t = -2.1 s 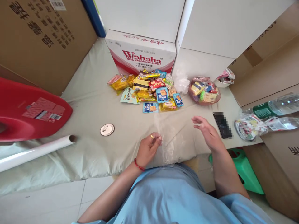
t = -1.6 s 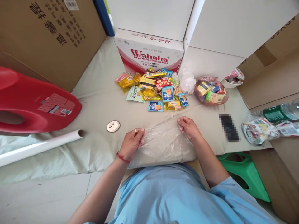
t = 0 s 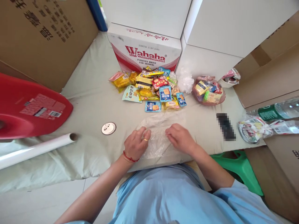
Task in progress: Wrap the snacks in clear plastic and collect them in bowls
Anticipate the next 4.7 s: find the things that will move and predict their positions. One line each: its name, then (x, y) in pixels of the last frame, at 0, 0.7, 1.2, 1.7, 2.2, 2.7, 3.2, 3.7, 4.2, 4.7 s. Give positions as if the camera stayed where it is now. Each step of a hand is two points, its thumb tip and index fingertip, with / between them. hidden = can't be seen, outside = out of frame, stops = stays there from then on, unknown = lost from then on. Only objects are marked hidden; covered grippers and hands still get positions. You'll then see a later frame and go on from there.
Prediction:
yellow snack packet with black stripe: (143, 83) (143, 83) (144, 82) (150, 73) (162, 134) (164, 135) (165, 134) hidden hidden hidden
red snack packet: (160, 82) (160, 82) (160, 82) (160, 82) (160, 82) (160, 82) (156, 85) (165, 133) (163, 135) (162, 131)
left hand: (147, 134)/(150, 130) (148, 131)/(149, 120) (150, 135)/(149, 123) stops
right hand: (170, 133)/(167, 133) (172, 145)/(166, 140) (153, 88)/(151, 87) (149, 81)/(149, 72) (168, 142)/(161, 132) (166, 139)/(162, 129) (161, 82)/(157, 79) (168, 128)/(166, 128) (165, 142)/(159, 131) (173, 160)/(169, 151)

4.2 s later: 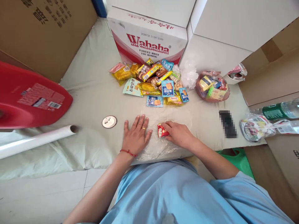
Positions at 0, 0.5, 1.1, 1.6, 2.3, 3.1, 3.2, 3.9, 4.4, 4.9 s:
clear plastic sheet: (164, 137) (164, 137) (164, 138) (164, 132) (164, 126) (162, 123) (161, 123) (162, 122) stops
red snack packet: (164, 131) (163, 127) (163, 127) (163, 127) (163, 127) (163, 127) (163, 127) (163, 127) (163, 127) (163, 123)
left hand: (150, 131)/(150, 118) (142, 135)/(150, 128) (137, 140)/(151, 138) (153, 149)/(155, 146) (142, 132)/(143, 136) (138, 126)/(137, 129) (136, 126)/(135, 126) (137, 125)/(133, 116) (130, 127)/(124, 121) (161, 129)/(166, 124)
right hand: (165, 137)/(160, 126) (174, 156)/(169, 146) (177, 129)/(175, 131) (173, 124)/(174, 127) (180, 114)/(177, 112) (161, 105)/(166, 107) (165, 103)/(166, 101) (166, 118)/(164, 117) (168, 115)/(168, 113) (168, 111)/(163, 107)

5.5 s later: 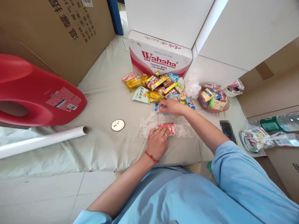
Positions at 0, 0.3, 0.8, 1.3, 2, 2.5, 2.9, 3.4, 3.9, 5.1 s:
clear plastic sheet: (167, 126) (167, 126) (160, 127) (163, 129) (173, 130) (167, 126) (155, 128) (174, 124) hidden (232, 97)
yellow snack packet with black stripe: hidden hidden hidden hidden hidden hidden hidden (174, 125) hidden (232, 97)
red snack packet: (167, 128) (167, 128) (165, 127) (164, 128) (166, 127) (166, 127) (157, 127) hidden hidden hidden
pink bowl of wrapped snacks: (214, 98) (214, 98) (214, 98) (214, 98) (214, 98) (214, 98) (214, 98) (214, 98) (214, 98) (219, 100)
left hand: (167, 135)/(170, 130) (166, 135)/(170, 130) (162, 137)/(168, 133) (147, 123)/(143, 122) (168, 136)/(170, 128) (166, 140)/(171, 131) (158, 146)/(163, 136) (141, 152)/(145, 146) stops
right hand: (160, 111)/(160, 108) (165, 116)/(166, 116) (168, 136)/(160, 129) (165, 136)/(156, 132) (181, 129)/(181, 123) (173, 122)/(172, 122) (156, 125)/(155, 123) (180, 124)/(176, 120) unknown

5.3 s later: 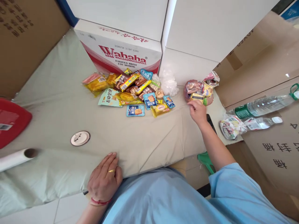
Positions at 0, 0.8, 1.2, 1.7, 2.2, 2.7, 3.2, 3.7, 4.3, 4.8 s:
clear plastic sheet: hidden (157, 130) (150, 136) (148, 145) (147, 134) (150, 135) (155, 127) (151, 136) (145, 125) (150, 125)
left hand: (115, 164)/(120, 157) (142, 149)/(143, 145) (149, 139)/(144, 141) (142, 140)/(141, 143) (137, 142)/(134, 143) (146, 144)/(143, 145) (129, 127)/(127, 134) (121, 128)/(117, 133) (127, 126)/(121, 128) (129, 128)/(123, 129)
right hand: (192, 105)/(188, 103) (165, 131)/(166, 130) (159, 139)/(160, 129) (161, 133)/(160, 131) (159, 136)/(159, 133) (152, 134)/(154, 134) (166, 128)/(166, 128) (179, 123)/(179, 123) (160, 128)/(156, 128) (152, 110)/(153, 111)

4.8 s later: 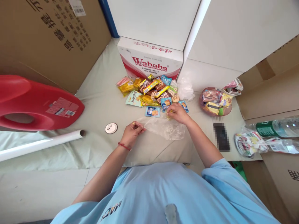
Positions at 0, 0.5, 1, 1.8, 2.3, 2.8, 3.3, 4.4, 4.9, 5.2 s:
clear plastic sheet: (164, 127) (160, 132) (160, 134) (158, 134) (157, 138) stops
yellow cake packet: (147, 99) (147, 99) (147, 99) (147, 99) (148, 100) (156, 130) (157, 131) (168, 116) (164, 117) (158, 134)
left hand: (146, 126)/(141, 126) (142, 115)/(137, 116) (144, 136)/(142, 133) (139, 140)/(144, 133) (140, 142)/(141, 130) (140, 142)/(140, 130) (140, 144)/(139, 131) (141, 147)/(139, 134) stops
right hand: (166, 113)/(167, 114) (152, 154)/(151, 155) (143, 156)/(141, 155) (163, 148)/(158, 148) (155, 107)/(152, 97) (161, 127)/(161, 123) (160, 137)/(155, 128) (168, 121)/(168, 114) (164, 120)/(164, 116) (163, 138)/(158, 131)

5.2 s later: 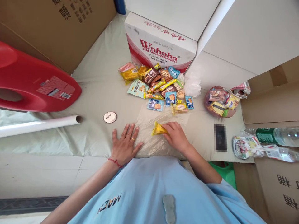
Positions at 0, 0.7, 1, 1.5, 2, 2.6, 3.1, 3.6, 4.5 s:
clear plastic sheet: (159, 134) (159, 134) (159, 134) (159, 134) (158, 131) (160, 122) (162, 123) (158, 126) (166, 126)
left hand: (141, 141)/(139, 127) (134, 138)/(139, 128) (136, 140)/(144, 131) (138, 140)/(143, 130) (130, 144)/(135, 141) (122, 108)/(120, 102) (160, 130)/(165, 127) (141, 125)/(147, 123) (165, 134)/(168, 130)
right hand: (164, 133)/(160, 126) (167, 147)/(166, 137) (173, 148)/(171, 142) (162, 131)/(160, 122) (174, 154)/(171, 151) (183, 119)/(182, 115) (165, 109)/(166, 108) (163, 134)/(154, 131) (173, 135)/(167, 133)

